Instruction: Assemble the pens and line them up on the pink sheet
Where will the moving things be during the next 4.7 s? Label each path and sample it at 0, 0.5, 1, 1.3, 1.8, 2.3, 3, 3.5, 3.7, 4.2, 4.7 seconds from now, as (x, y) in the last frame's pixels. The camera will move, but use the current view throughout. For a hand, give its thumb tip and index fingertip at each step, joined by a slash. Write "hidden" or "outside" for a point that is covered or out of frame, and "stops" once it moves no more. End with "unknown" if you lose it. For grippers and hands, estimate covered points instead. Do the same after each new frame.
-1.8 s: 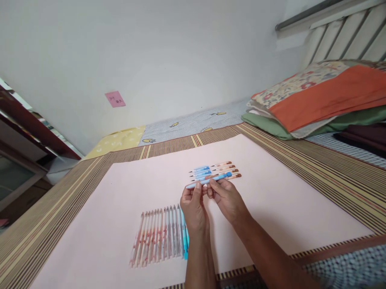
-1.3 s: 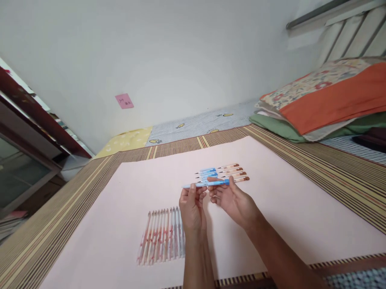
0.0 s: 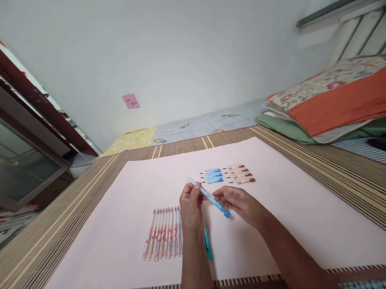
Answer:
blue gradient pen: (210, 197) (217, 220) (214, 227) (210, 228) stops
blue pen barrel with clicker: (216, 181) (216, 181) (216, 181) (216, 181) (216, 181) (216, 181) (216, 181) (216, 181) (213, 182) (216, 188) (219, 196)
pale blue pen grip section: hidden hidden hidden hidden hidden hidden hidden hidden (211, 180) (214, 185) (216, 194)
white pen refill: hidden hidden hidden hidden hidden hidden hidden hidden (207, 182) (210, 189) (213, 196)
left hand: (199, 184)/(199, 187) (173, 185)/(176, 185) (174, 187)/(175, 186) (177, 186)/(178, 185) (178, 187)/(179, 186) (180, 187)/(180, 186) (182, 186)/(181, 185) (182, 185)/(182, 184) (182, 185)/(182, 184) (185, 184)/(186, 184) (190, 185)/(191, 185)
right hand: (223, 192)/(213, 196) (211, 223)/(209, 209) (211, 228)/(205, 207) (213, 230)/(207, 216) (222, 256)/(218, 252) (219, 263)/(214, 254) (216, 264)/(213, 259) (224, 186)/(221, 185) (219, 183)/(216, 184) (222, 183)/(219, 187) (226, 194)/(221, 195)

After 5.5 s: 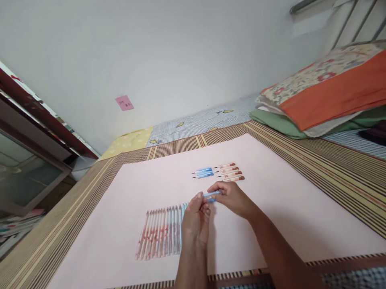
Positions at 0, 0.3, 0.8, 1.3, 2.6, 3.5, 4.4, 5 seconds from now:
pale blue pen grip section: (209, 195) (202, 195) (182, 192) (186, 193) (189, 192) (195, 190) (196, 193) (177, 189)
white pen refill: (214, 193) (212, 192) (214, 191) (209, 195) (208, 184) (207, 186) (208, 187) (182, 181)
left hand: (201, 193)/(201, 195) (197, 194)/(197, 198) (177, 193)/(178, 195) (181, 194)/(182, 195) (183, 194)/(184, 195) (192, 191)/(191, 188) (196, 193)/(195, 189) (173, 195)/(173, 195)
right hand: (212, 195)/(209, 192) (211, 192)/(209, 190) (221, 190)/(218, 193) (224, 194)/(221, 198) (221, 179)/(221, 182) (213, 182)/(210, 183) (211, 180)/(213, 185) (212, 200)/(207, 197)

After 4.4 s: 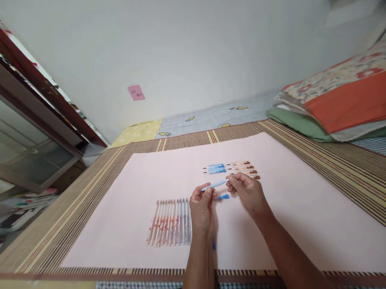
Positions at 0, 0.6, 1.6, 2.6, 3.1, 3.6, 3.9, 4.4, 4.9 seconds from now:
blue pen barrel with clicker: (221, 197) (220, 197) (233, 179) (235, 184) (238, 183) (243, 176) (244, 175) stops
pale blue pen grip section: (210, 187) (189, 182) (203, 183) (210, 187) (216, 186) (216, 187) (218, 186) stops
white pen refill: (223, 182) (194, 174) (214, 178) hidden hidden hidden hidden hidden hidden
left hand: (211, 188)/(209, 184) (185, 187)/(185, 187) (196, 184)/(196, 187) (200, 183)/(201, 195) (210, 185)/(209, 188) (219, 190)/(214, 181) (219, 189)/(216, 189) (222, 187)/(222, 190) (222, 188)/(219, 187)
right hand: (228, 176)/(227, 181) (224, 196)/(218, 193) (231, 179)/(229, 177) (233, 185)/(234, 182) (226, 186)/(224, 183) (228, 178)/(230, 183) (229, 178)/(232, 183) stops

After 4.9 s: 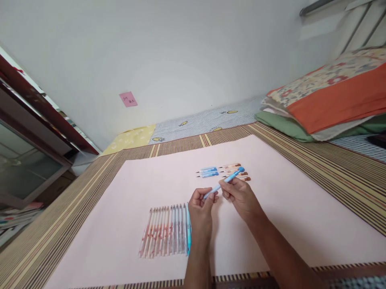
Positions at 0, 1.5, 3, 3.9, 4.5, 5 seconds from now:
blue pen barrel with clicker: (232, 176) (230, 182) (231, 189) (230, 181) (230, 182) (229, 176)
pale blue pen grip section: (212, 191) (205, 190) (200, 189) (206, 192) stops
left hand: (213, 192)/(211, 191) (207, 189)/(206, 185) (204, 187)/(204, 186) (211, 190)/(209, 187) (204, 187)/(208, 193) (210, 189)/(208, 187)
right hand: (220, 181)/(224, 188) (217, 184)/(213, 184) (243, 179)/(220, 186) (221, 184)/(217, 184) (216, 187)/(214, 186) (226, 178)/(218, 183)

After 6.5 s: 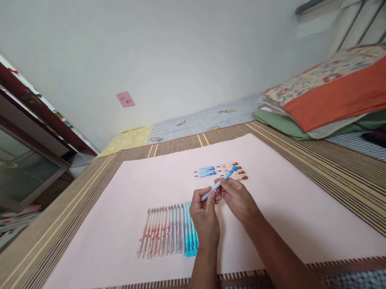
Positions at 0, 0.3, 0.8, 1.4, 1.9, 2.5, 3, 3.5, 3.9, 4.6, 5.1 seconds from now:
left hand: (214, 190)/(212, 190) (212, 189)/(211, 191) (205, 187)/(208, 198) (210, 188)/(211, 189) (209, 188)/(209, 190) (214, 191)/(209, 186) (213, 189)/(213, 191) (207, 187)/(216, 196) (216, 191)/(210, 189) (211, 188)/(211, 194) (209, 188)/(211, 196)

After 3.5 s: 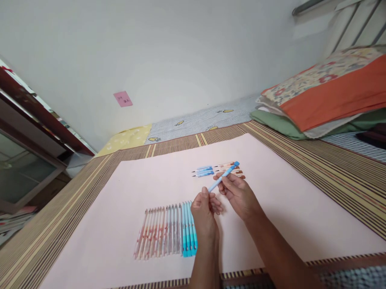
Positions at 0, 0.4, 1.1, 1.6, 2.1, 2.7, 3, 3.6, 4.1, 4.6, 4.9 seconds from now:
left hand: (205, 187)/(214, 196) (214, 191)/(208, 189) (208, 188)/(208, 194) (206, 188)/(208, 196) (210, 189)/(206, 187) (208, 189)/(205, 186) (202, 187)/(204, 195) (203, 187)/(204, 194) (205, 187)/(204, 194) (212, 190)/(208, 187) (211, 190)/(207, 187)

